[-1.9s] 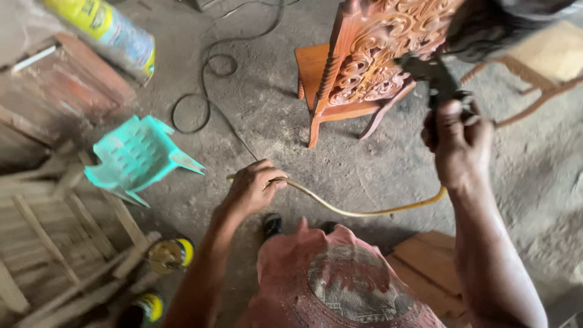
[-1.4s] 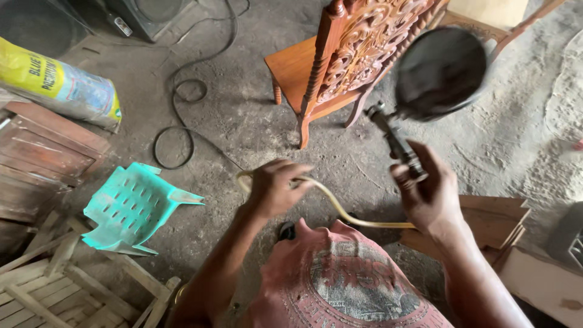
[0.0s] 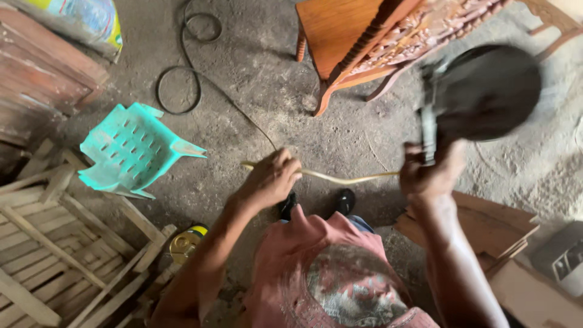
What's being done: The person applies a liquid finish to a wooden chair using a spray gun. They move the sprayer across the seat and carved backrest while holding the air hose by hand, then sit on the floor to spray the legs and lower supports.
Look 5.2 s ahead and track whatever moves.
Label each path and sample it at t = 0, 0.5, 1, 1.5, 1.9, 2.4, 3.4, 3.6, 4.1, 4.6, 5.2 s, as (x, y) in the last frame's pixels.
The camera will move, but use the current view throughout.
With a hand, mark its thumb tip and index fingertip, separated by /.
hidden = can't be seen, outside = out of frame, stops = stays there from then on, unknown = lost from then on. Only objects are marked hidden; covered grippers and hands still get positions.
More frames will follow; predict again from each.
metal spray gun with paint cup: (442, 105) (363, 139) (338, 134) (330, 131) (401, 105) (402, 95) (398, 121) (409, 140) (399, 153) (380, 100) (408, 79)
long yellowish air hose: (305, 171) (329, 186) (298, 187) (303, 183) (338, 150) (371, 133) (355, 150) (358, 176) (337, 191) (352, 144) (360, 120)
left hand: (301, 176)/(294, 174) (326, 191)/(323, 186) (330, 177)/(328, 178) (332, 173)/(330, 175) (336, 150)/(333, 146) (368, 130)/(364, 127) (352, 149)/(351, 144) (353, 175)/(351, 171) (334, 190)/(332, 186) (351, 140)/(346, 139) (356, 116)/(352, 116)
right hand: (425, 134)/(432, 119) (359, 156)/(375, 140) (340, 145)/(349, 133) (335, 145)/(343, 138) (403, 118)/(388, 121) (410, 101)/(392, 110) (397, 128)/(387, 137) (408, 154)/(397, 157) (392, 170)/(396, 162) (374, 116)/(384, 115) (399, 101)/(406, 102)

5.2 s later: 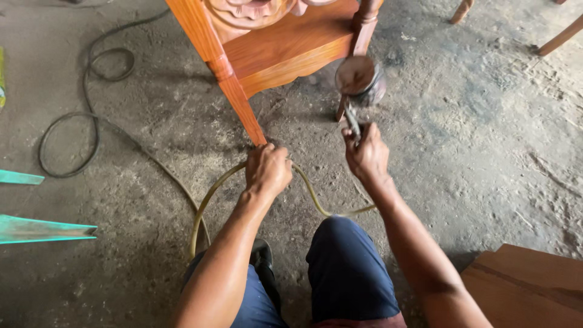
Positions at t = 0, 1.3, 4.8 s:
metal spray gun with paint cup: (353, 98) (351, 174) hidden
long yellowish air hose: (295, 168) (288, 196) (313, 108)
left hand: (285, 161)/(281, 163) (327, 203)/(321, 206) (302, 109)/(306, 101)
right hand: (347, 131)/(363, 133) (355, 196)/(366, 189) unknown

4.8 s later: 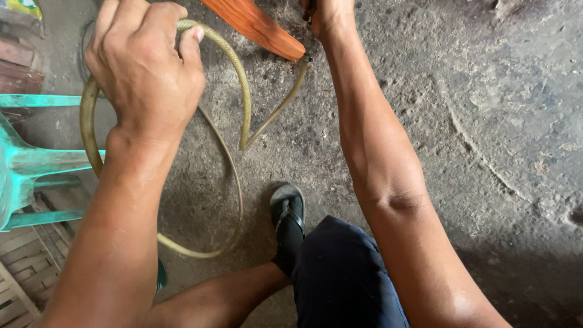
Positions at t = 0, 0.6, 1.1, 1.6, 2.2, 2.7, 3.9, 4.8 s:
metal spray gun with paint cup: hidden hidden (354, 47) (361, 76) (285, 139) (417, 46) (439, 72) outside
long yellowish air hose: (210, 33) (206, 64) (214, 156) (220, 201) (155, 207) (141, 184) (174, 160) (183, 157)
left hand: (187, 43)/(179, 27) (191, 62)/(180, 58) (200, 154)/(188, 144) (213, 199)/(204, 194) (290, 209)/(277, 190) (206, 143)/(199, 143) (243, 129)/(238, 135) (254, 128)/(250, 139)

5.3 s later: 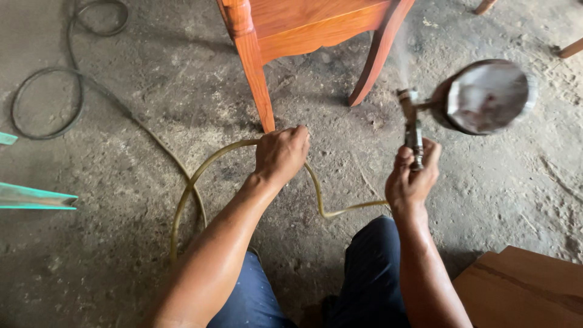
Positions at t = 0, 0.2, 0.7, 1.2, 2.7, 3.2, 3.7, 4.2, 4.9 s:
metal spray gun with paint cup: (433, 108) (462, 98) (537, 42) (481, 63) (337, 134) (341, 66) (280, 88) (290, 79) (309, 84)
long yellowish air hose: (248, 142) (251, 140) (243, 141) (248, 140) (240, 124) (205, 78) (236, 101) (252, 100) (240, 96)
left hand: (304, 135)/(300, 141) (306, 131)/(301, 139) (306, 125)/(299, 129) (308, 126)/(304, 130) (303, 140)/(302, 132) (283, 98)/(281, 76) (306, 117)/(304, 104) (314, 113)/(324, 93) (314, 115)/(307, 103)
right hand: (405, 148)/(410, 147) (424, 148)/(435, 135) (508, 111)/(499, 104) (461, 121)/(461, 115) (334, 167)/(343, 144) (326, 115)/(334, 97) (296, 132)/(293, 113) (313, 125)/(307, 102) (316, 126)/(313, 112)

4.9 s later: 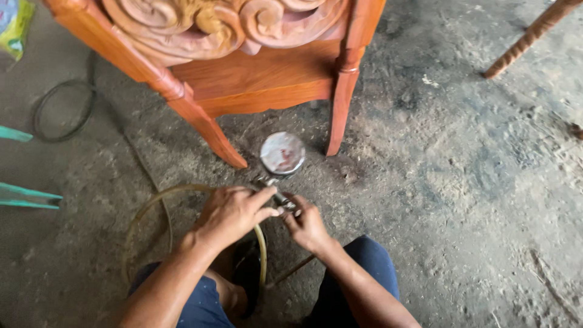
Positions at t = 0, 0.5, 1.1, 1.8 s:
metal spray gun with paint cup: (276, 175) (316, 174) (312, 174) (309, 167)
long yellowish air hose: (199, 188) (177, 204) (171, 220) (173, 213)
left hand: (271, 211)/(267, 197) (243, 216)/(237, 215) (237, 229)/(228, 225) (239, 226)/(230, 220)
right hand: (280, 214)/(282, 196) (311, 206)/(314, 192) (321, 205)/(308, 202) (318, 199)/(306, 200)

